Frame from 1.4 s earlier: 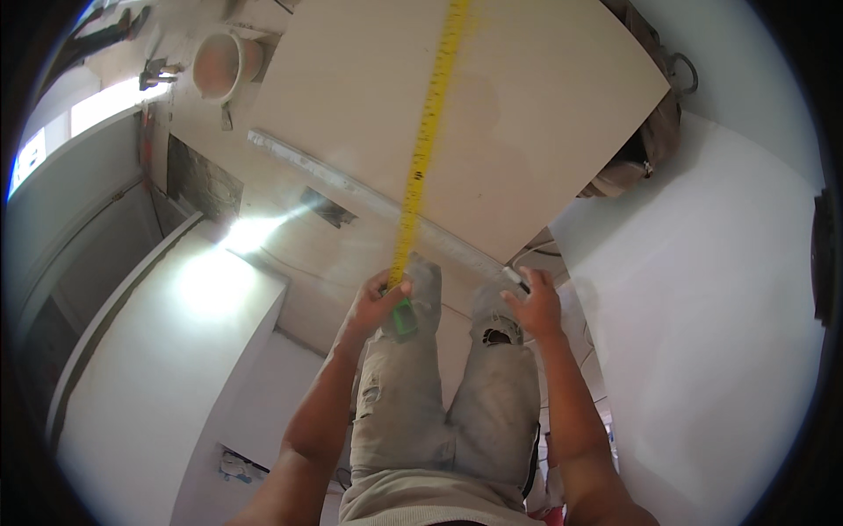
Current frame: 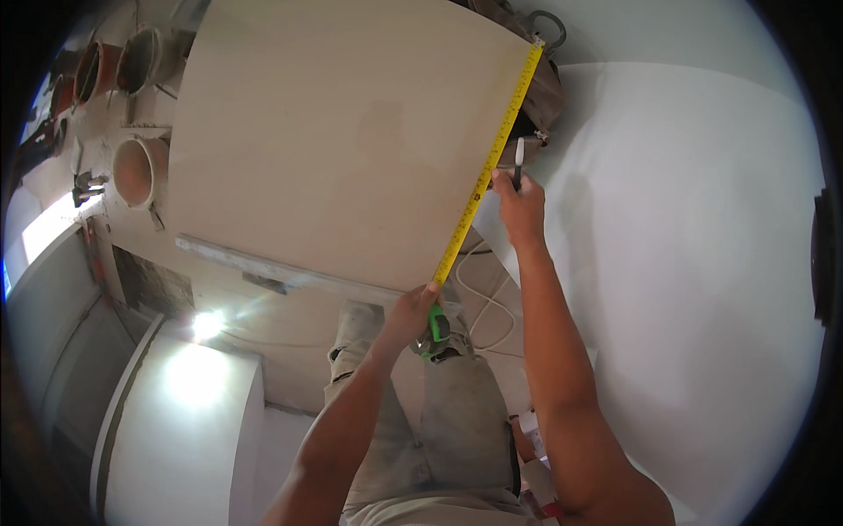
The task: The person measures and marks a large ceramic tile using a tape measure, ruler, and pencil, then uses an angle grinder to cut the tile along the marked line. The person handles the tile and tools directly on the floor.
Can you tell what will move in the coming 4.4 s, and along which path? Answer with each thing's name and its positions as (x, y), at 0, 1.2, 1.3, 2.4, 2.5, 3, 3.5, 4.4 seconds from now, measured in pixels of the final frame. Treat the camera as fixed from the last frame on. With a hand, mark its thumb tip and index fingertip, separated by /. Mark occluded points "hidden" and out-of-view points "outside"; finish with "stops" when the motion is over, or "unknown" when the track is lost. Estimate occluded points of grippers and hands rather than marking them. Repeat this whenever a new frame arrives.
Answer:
green and black tape measure with yellow blade: (432, 330) (435, 319) (433, 324) (374, 273) (374, 273) (373, 272) (387, 311) (309, 132)
long metal straightedge: (310, 280) (310, 280) (310, 280) (310, 280) (310, 280) (310, 280) (310, 280) (342, 279)
black marker pen with white cap: (519, 163) (497, 147) (492, 147) (413, 106) (413, 105) (414, 104) (486, 132) (434, 296)
left hand: (433, 284)/(435, 306) (434, 275)/(427, 286) (428, 274)/(424, 292) (358, 230)/(355, 245) (360, 229)/(355, 244) (363, 230)/(355, 241) (392, 292)/(400, 292) (323, 150)/(297, 115)
right hand: (496, 172)/(494, 183) (478, 158)/(483, 167) (472, 159)/(477, 167) (401, 122)/(414, 132) (402, 122)/(415, 132) (402, 122)/(412, 129) (460, 142)/(464, 151) (438, 310)/(444, 287)

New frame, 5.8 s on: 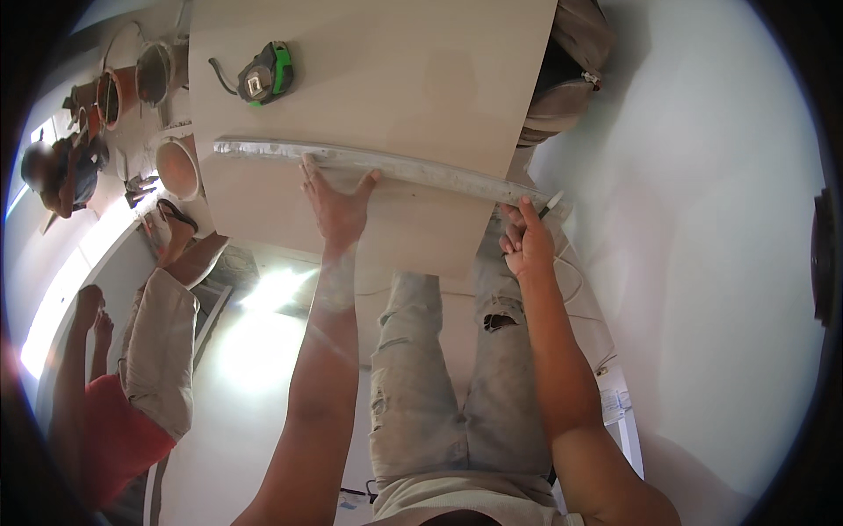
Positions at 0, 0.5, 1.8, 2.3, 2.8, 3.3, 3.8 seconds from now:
long metal straightedge: (393, 166) (400, 164) (382, 162) (395, 164) (376, 162) (368, 156) (369, 155)
black marker pen with white cap: (545, 210) (541, 203) (544, 205) (542, 205) (526, 204) (367, 142) (368, 146)
left hand: (378, 173)/(305, 156) (375, 171)/(303, 159) (383, 171)/(308, 156) (387, 169)/(306, 157) (392, 168)/(308, 158) stops
right hand: (527, 195)/(516, 205) (523, 189)/(512, 199) (527, 189)/(513, 201) (523, 190)/(512, 197) (515, 195)/(500, 197) (357, 144)/(359, 135) (367, 151)/(369, 142)

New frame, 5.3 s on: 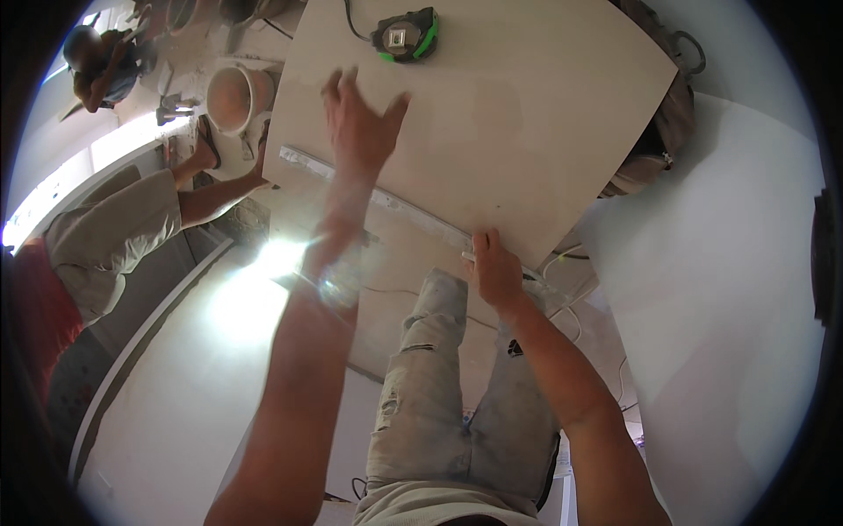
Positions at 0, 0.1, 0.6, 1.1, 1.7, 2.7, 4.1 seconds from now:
green and black tape measure with yellow blade: (406, 36) (406, 36) (402, 97) (440, 311) (446, 332) (554, 201) (535, 190)
black marker pen with white cap: (470, 256) (469, 266) (531, 246) (484, 294) (594, 133) (592, 294) (580, 298)
left hand: (409, 98)/(355, 67) (419, 72)/(375, 26) (424, 135)/(389, 97) (452, 335)/(444, 299) (457, 301)/(460, 312) (519, 169)/(547, 178) (500, 153)/(528, 164)
right hand: (464, 261)/(478, 242) (462, 270)/(476, 251) (505, 241)/(515, 236) (452, 306)/(460, 293) (565, 61)/(563, 71) (580, 241)/(579, 245) (568, 248)/(563, 255)

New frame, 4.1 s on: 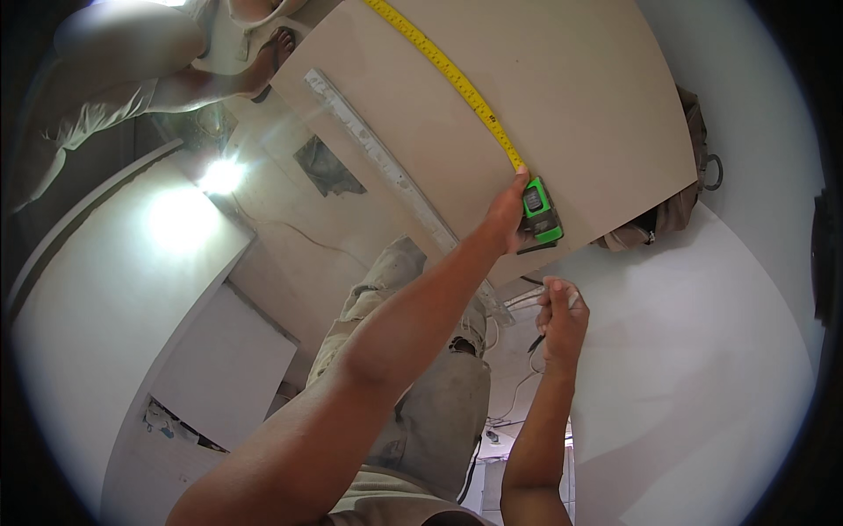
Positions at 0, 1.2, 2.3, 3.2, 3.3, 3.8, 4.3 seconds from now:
green and black tape measure with yellow blade: (539, 214) (391, 263) (445, 178) stops
long metal straightedge: (406, 188) (403, 192) (473, 159) stops
black marker pen with white cap: (552, 325) (486, 297) (514, 304) (516, 293) stops
left hand: (522, 168)/(541, 189) (387, 223)/(404, 240) (484, 147)/(462, 150) stops
right hand: (559, 280)/(546, 282) (476, 298)/(495, 284) (556, 272)/(540, 271) (557, 265)/(544, 263) stops

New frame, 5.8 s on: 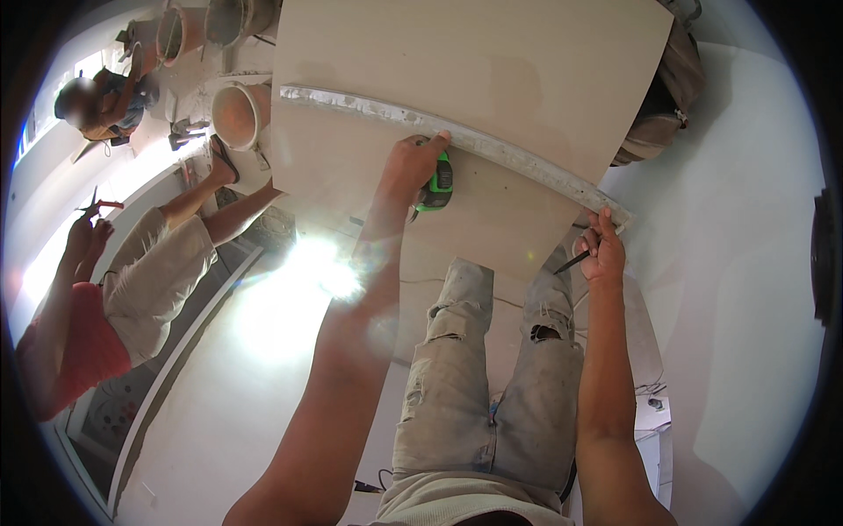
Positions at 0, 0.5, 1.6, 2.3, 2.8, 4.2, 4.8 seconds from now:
green and black tape measure with yellow blade: (435, 181) (435, 182) (432, 182) (432, 181) (440, 181) (450, 182) (475, 287)
long metal straightedge: (466, 138) (468, 141) (474, 142) (475, 141) (455, 132) (450, 129) (493, 58)
black marker pen with white cap: (577, 259) (572, 261) (574, 259) (574, 260) (564, 202) (569, 145) (556, 120)
left hand: (448, 134)/(442, 151) (447, 137)/(437, 151) (446, 132)/(438, 150) (447, 131)/(440, 149) (452, 133)/(444, 153) (457, 133)/(445, 152) (487, 259)/(486, 262)
right hand: (608, 207)/(594, 208) (605, 210)/(593, 214) (609, 207)/(593, 208) (609, 208)/(595, 208) (596, 179)/(573, 184) (529, 139)/(551, 146) (539, 126)/(557, 104)

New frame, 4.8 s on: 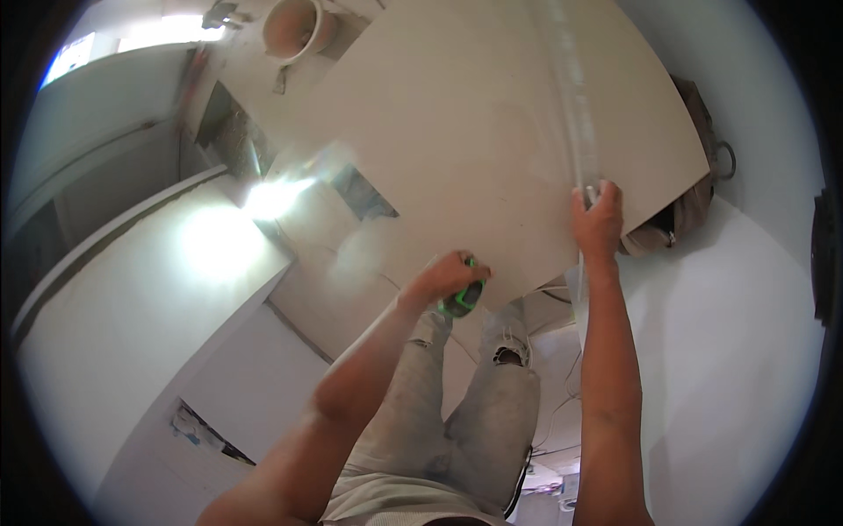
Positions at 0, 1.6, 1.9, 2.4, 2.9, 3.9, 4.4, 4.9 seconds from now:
green and black tape measure with yellow blade: (462, 292) (314, 309) (269, 287) (227, 202) (224, 95) (140, 91) (184, 109) (194, 111)
long metal straightedge: (580, 125) (651, 134) (651, 134) (651, 134) (651, 134) hidden hidden hidden
black marker pen with white cap: (591, 195) (324, 339) hidden hidden hidden hidden hidden (201, 94)
left hand: (489, 272)/(478, 274) (299, 294)/(312, 299) (261, 280)/(269, 285) (234, 210)/(241, 211) (179, 179)/(182, 177) (189, 144)/(192, 146) (220, 144)/(221, 144) (234, 154)/(236, 154)
right hand: (577, 191)/(599, 184) (298, 289)/(314, 299) (235, 291)/(276, 275) (200, 216)/(243, 204) (232, 116)/(279, 101) (185, 62)/(194, 59) (194, 101)/(203, 99) (198, 103)/(208, 100)

